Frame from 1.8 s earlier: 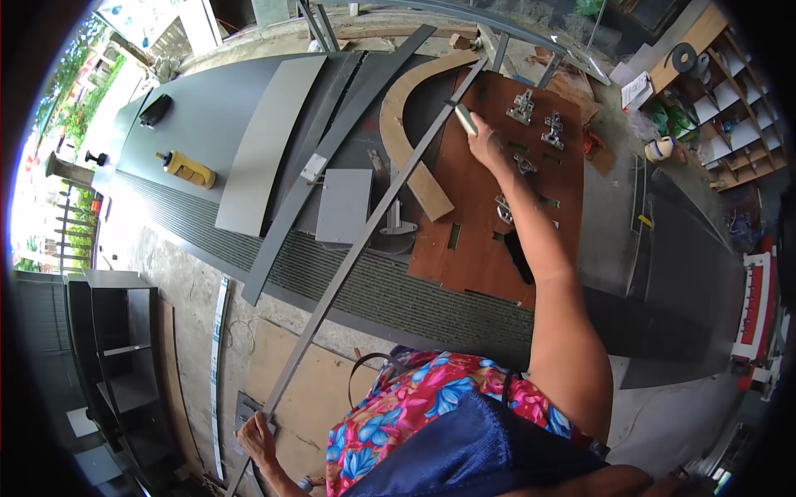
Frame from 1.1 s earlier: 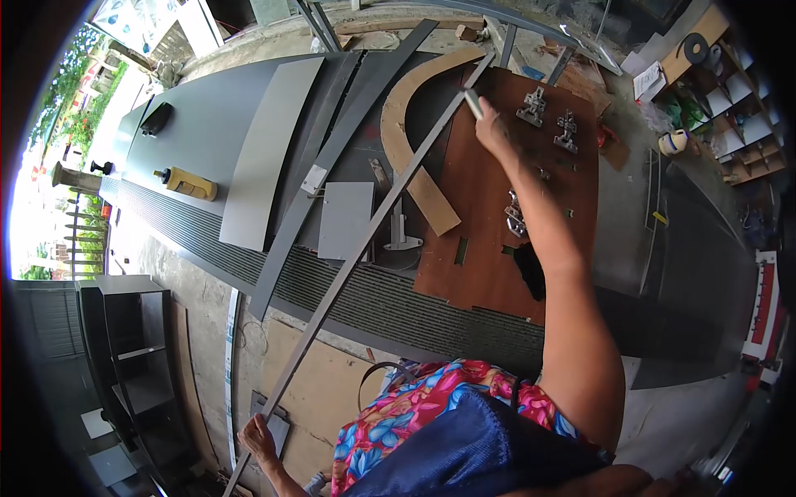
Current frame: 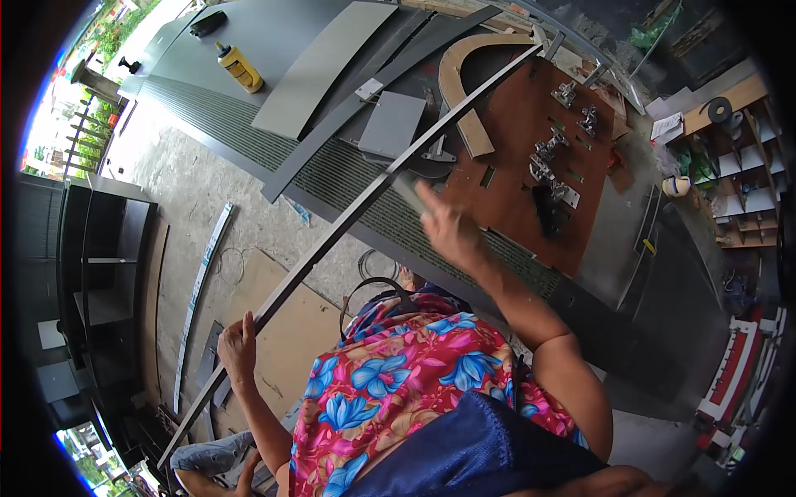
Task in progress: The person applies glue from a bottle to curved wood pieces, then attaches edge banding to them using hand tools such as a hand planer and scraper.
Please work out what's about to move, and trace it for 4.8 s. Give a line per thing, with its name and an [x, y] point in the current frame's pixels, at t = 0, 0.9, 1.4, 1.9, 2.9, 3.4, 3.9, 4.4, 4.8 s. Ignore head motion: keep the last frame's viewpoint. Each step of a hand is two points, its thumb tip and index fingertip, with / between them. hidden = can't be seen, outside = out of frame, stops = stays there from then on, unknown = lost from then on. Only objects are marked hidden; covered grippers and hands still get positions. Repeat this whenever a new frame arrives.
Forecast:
long thin gray edged strip: [338, 230] [336, 242] [333, 240] [334, 214] [344, 198] [312, 217] [305, 242] [314, 236] [321, 222]
green-handled scraper: [408, 190] [460, 147] [407, 194] [462, 160] [517, 227] [446, 196] [405, 198] [399, 203] [423, 171]
left hand: [247, 312]/[243, 336] [253, 316]/[258, 350] [257, 318]/[257, 347] [295, 262]/[286, 285] [459, 91]/[453, 83] [335, 188]/[315, 160] [292, 270]/[285, 264] [289, 282]/[281, 274] [286, 278]/[280, 272]
right hand: [426, 215]/[424, 181] [465, 167]/[471, 143] [422, 220]/[423, 188] [465, 189]/[474, 152] [505, 242]/[522, 215] [440, 223]/[443, 185] [402, 226]/[401, 191] [403, 230]/[402, 195] [417, 204]/[417, 172]

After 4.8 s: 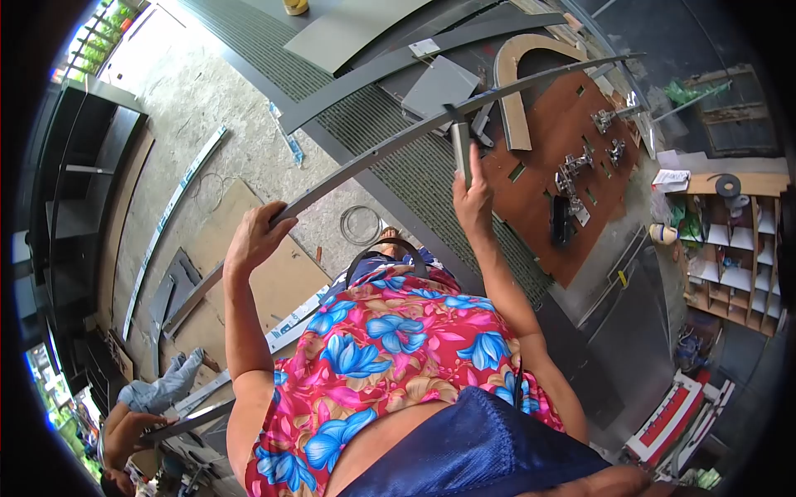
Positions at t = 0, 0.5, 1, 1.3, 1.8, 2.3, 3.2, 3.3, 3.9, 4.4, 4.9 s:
long thin gray edged strip: [351, 169] [359, 166] [375, 135] [389, 127] [380, 132] [371, 138] [377, 147] [379, 150] [426, 226] stops
green-handled scraper: [461, 147] [418, 172] [453, 165] [539, 148] [546, 119] [549, 121] [548, 129] stops
left hand: [293, 222]/[286, 213] [296, 221]/[289, 215] [292, 199]/[283, 192] [297, 198]/[288, 186] [300, 200]/[292, 180] [305, 192]/[294, 162] [276, 202]/[266, 181] [278, 206]/[268, 186] [378, 276]/[377, 255] [421, 315]/[425, 312] [363, 317]/[356, 311]
right hand: [452, 179]/[463, 147] [438, 189]/[445, 154] [464, 188]/[477, 153] [537, 162]/[558, 149] [544, 136]/[555, 126] [548, 123]/[558, 113] outside outside outside [595, 332]/[592, 331] [528, 334]/[524, 338]

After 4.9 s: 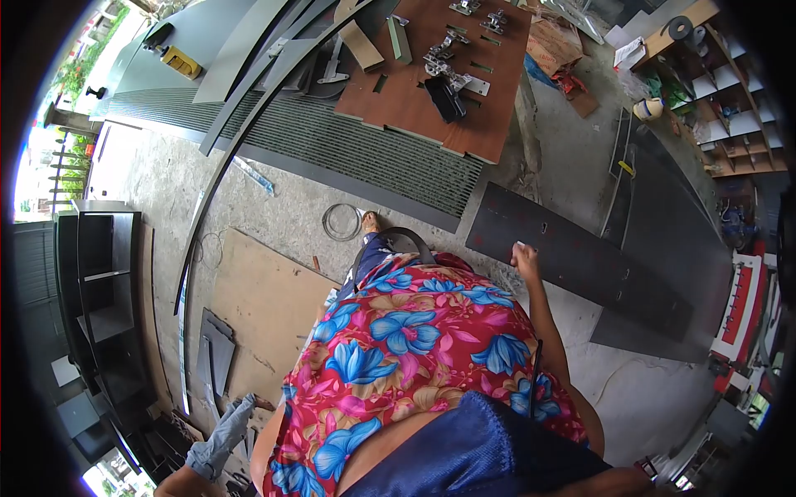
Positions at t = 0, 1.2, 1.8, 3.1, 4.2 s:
long thin gray edged strip: [234, 149] [234, 149] [234, 149] [231, 40] [239, 58]
left hand: [341, 290]/[336, 288] [357, 288]/[353, 281] [290, 196]/[285, 190] [218, 142]/[213, 151] [223, 142]/[213, 137]
right hand: [511, 245]/[512, 253] [521, 232]/[504, 237] [402, 112]/[399, 104] [265, 18]/[277, 15] [349, 11]/[355, 6]

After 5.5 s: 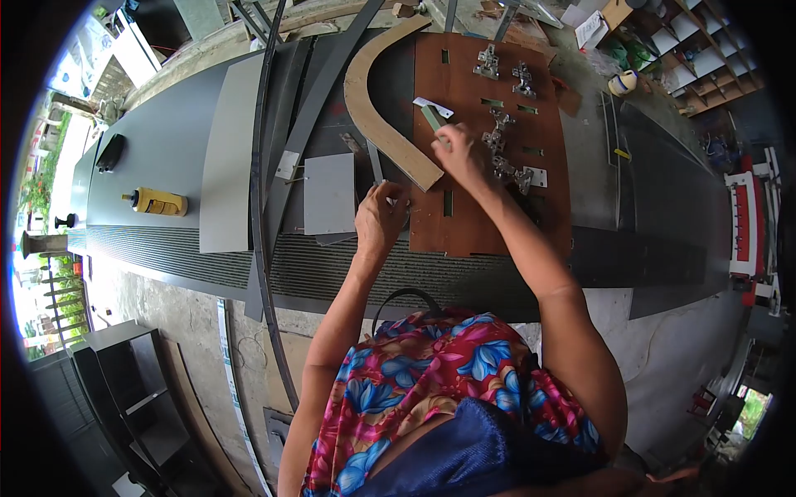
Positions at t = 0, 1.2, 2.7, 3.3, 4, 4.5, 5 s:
green-handled scraper: [437, 123] [438, 125] [355, 186] [352, 203] [354, 207] [353, 222] [349, 239]
curved light wood piece: [356, 87] [288, 130] [315, 227] [318, 228] [318, 228] [317, 229] [308, 201]
left hand: [404, 196]/[399, 193] [320, 212]/[321, 189] [340, 333]/[339, 304] [346, 335]/[346, 306] [349, 334]/[346, 305] [348, 334]/[344, 305] [346, 333]/[349, 310]
right hand: [436, 143]/[442, 133] [435, 145]/[456, 126] [365, 208]/[360, 183] [363, 220]/[357, 200] [365, 218]/[358, 202] [367, 237]/[359, 218] [365, 254]/[355, 237]

